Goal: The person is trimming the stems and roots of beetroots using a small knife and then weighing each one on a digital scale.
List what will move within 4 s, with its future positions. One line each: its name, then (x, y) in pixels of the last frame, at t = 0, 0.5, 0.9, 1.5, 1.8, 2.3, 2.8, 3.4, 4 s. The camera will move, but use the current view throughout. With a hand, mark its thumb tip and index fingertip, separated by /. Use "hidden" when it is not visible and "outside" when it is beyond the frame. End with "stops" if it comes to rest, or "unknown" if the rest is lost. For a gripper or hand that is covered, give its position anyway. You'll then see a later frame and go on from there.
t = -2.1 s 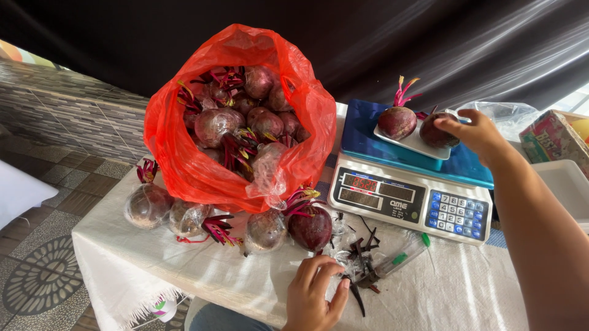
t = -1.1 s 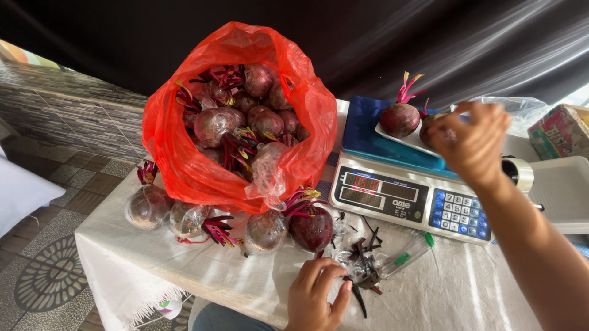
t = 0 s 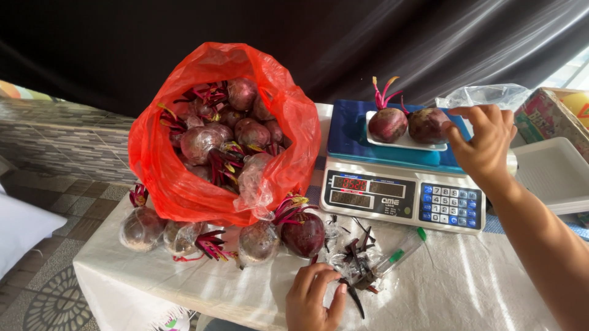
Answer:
beetroot with pink and yellow stems: (387, 125) (387, 125) (393, 122) (396, 107) (396, 107) (396, 107) (396, 108) (422, 124) (481, 282)
dark rough beetroot: (428, 126) (428, 126) (429, 123) (432, 112) (433, 114) (433, 114) (430, 116) (456, 134) outside
white foam tray: (407, 137) (407, 137) (409, 138) (411, 127) (413, 127) (413, 127) (413, 128) (429, 148) (471, 317)
left hand: (341, 283)/(339, 276) (354, 270)/(351, 266) (398, 129)/(365, 125) (366, 127)/(361, 107) (354, 105)/(349, 93) (363, 95)/(354, 91) (387, 95)/(367, 107) (436, 108)/(398, 123) (506, 282)/(463, 251)
right hand: (450, 125)/(453, 112) (459, 116)/(470, 105) (423, 122)/(439, 104) (423, 112)/(446, 96) (444, 100)/(460, 94) (448, 98)/(461, 95) (438, 99)/(451, 98) (449, 128)/(471, 120) outside

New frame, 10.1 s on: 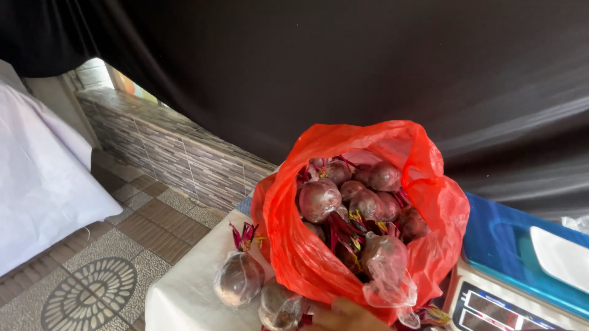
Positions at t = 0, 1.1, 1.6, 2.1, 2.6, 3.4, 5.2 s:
wrapped beetroot with thick red stems: hidden hidden (397, 196) outside outside outside hidden
round plastic-wrapped beetroot: hidden hidden hidden (336, 329) (366, 178) (346, 179) (346, 179)
right hand: (330, 302)/(334, 316) (302, 181)/(304, 178) (393, 199)/(391, 189) outside outside outside unknown

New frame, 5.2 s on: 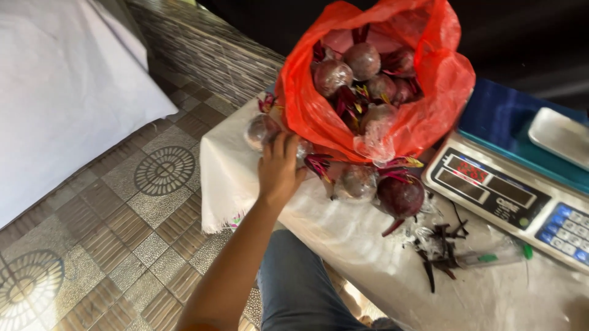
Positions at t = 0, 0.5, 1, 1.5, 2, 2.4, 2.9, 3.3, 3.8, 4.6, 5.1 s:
wrapped beetroot with short stems: (261, 131) (261, 131) (265, 133) (274, 125) (366, 210) (533, 160) (575, 122) (577, 117) (576, 117) (572, 122) (418, 158)
wrapped beetroot with long magenta stems: (298, 150) (300, 163) stops
left hand: (301, 173)/(296, 135) (299, 184)/(291, 143) (282, 146)/(252, 117) (284, 135)/(255, 109) (350, 227)/(337, 178) (411, 248)/(399, 214) (414, 241)/(409, 220) (413, 239)/(410, 222) (412, 238)/(410, 223) (414, 241)/(413, 224) (385, 217)/(350, 150)

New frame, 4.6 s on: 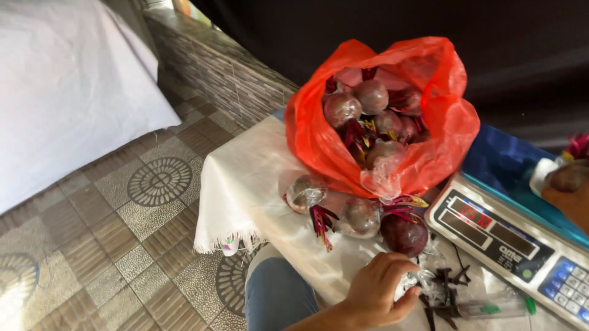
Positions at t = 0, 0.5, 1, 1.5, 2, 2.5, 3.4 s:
wrapped beetroot with short stems: (569, 177) (424, 202) (257, 162) (269, 163) stops
wrapped beetroot with long magenta stems: (306, 194) (306, 194) (298, 197) (296, 204) (441, 162) (561, 181) (568, 181)
left hand: (416, 288)/(415, 270) (393, 265)/(357, 188) (272, 159)/(240, 148) (284, 164)/(257, 148) stops
right hand: (541, 188)/(554, 179) (417, 231)/(433, 173) (300, 214)/(294, 190) (299, 219)/(289, 189) (436, 174)/(444, 136) (557, 206)/(547, 167) (550, 195)/(562, 152)

